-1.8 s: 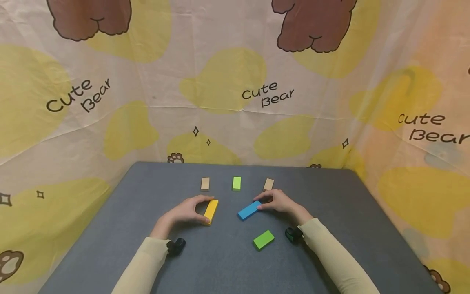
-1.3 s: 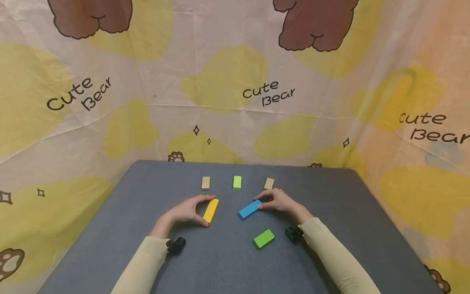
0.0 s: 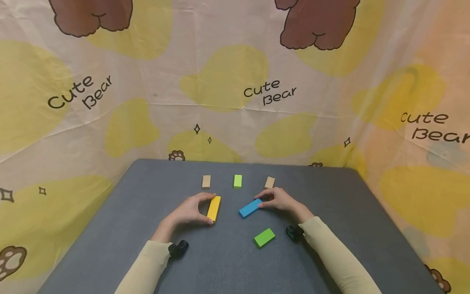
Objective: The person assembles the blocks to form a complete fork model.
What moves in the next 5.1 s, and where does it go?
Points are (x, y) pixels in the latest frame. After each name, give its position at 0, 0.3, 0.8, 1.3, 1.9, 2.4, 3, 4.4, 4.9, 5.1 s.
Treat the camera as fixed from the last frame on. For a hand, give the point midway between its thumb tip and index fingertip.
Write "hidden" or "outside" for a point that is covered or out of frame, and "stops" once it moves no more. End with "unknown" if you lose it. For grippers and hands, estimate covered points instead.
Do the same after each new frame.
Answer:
long yellow block: (214, 209) (216, 210) (220, 212) (223, 215) (227, 220) (229, 223) stops
left hand: (212, 209) (214, 210) (218, 212) (222, 215) (226, 219) (228, 222) (229, 224) (228, 224) (224, 220) (224, 224)

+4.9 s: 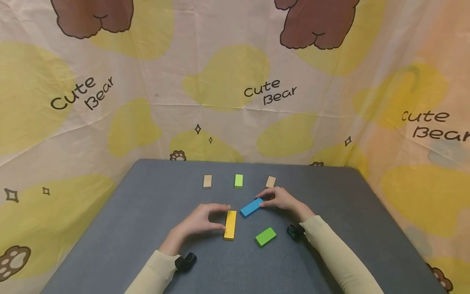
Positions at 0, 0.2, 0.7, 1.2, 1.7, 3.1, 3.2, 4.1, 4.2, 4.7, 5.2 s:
left hand: (225, 219) (225, 223) (229, 229) stops

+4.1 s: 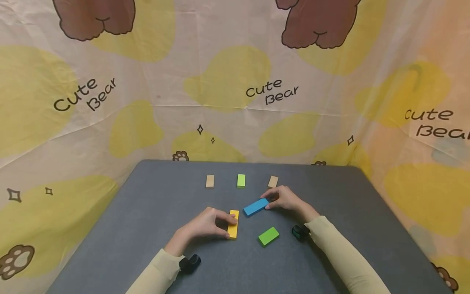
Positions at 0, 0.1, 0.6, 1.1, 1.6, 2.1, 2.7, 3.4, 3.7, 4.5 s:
long blue block: (256, 207) (256, 207) (259, 206) (260, 205) (260, 206) (259, 206) (256, 203) (253, 201) (251, 200) (245, 200)
right hand: (260, 204) (261, 203) (265, 204) (267, 204) (266, 205) (265, 204) (263, 202) (259, 200) (257, 199) (251, 199)

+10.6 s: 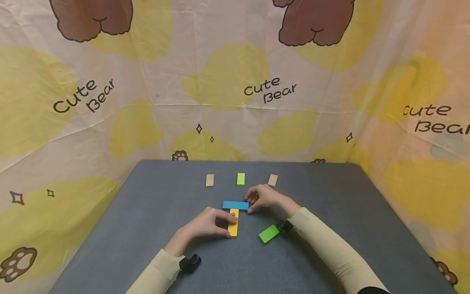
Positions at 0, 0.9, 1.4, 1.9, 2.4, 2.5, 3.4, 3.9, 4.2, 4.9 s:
right hand: (244, 207) (259, 211) (268, 220) (272, 228) (272, 234) (270, 234) (264, 234) (263, 237) stops

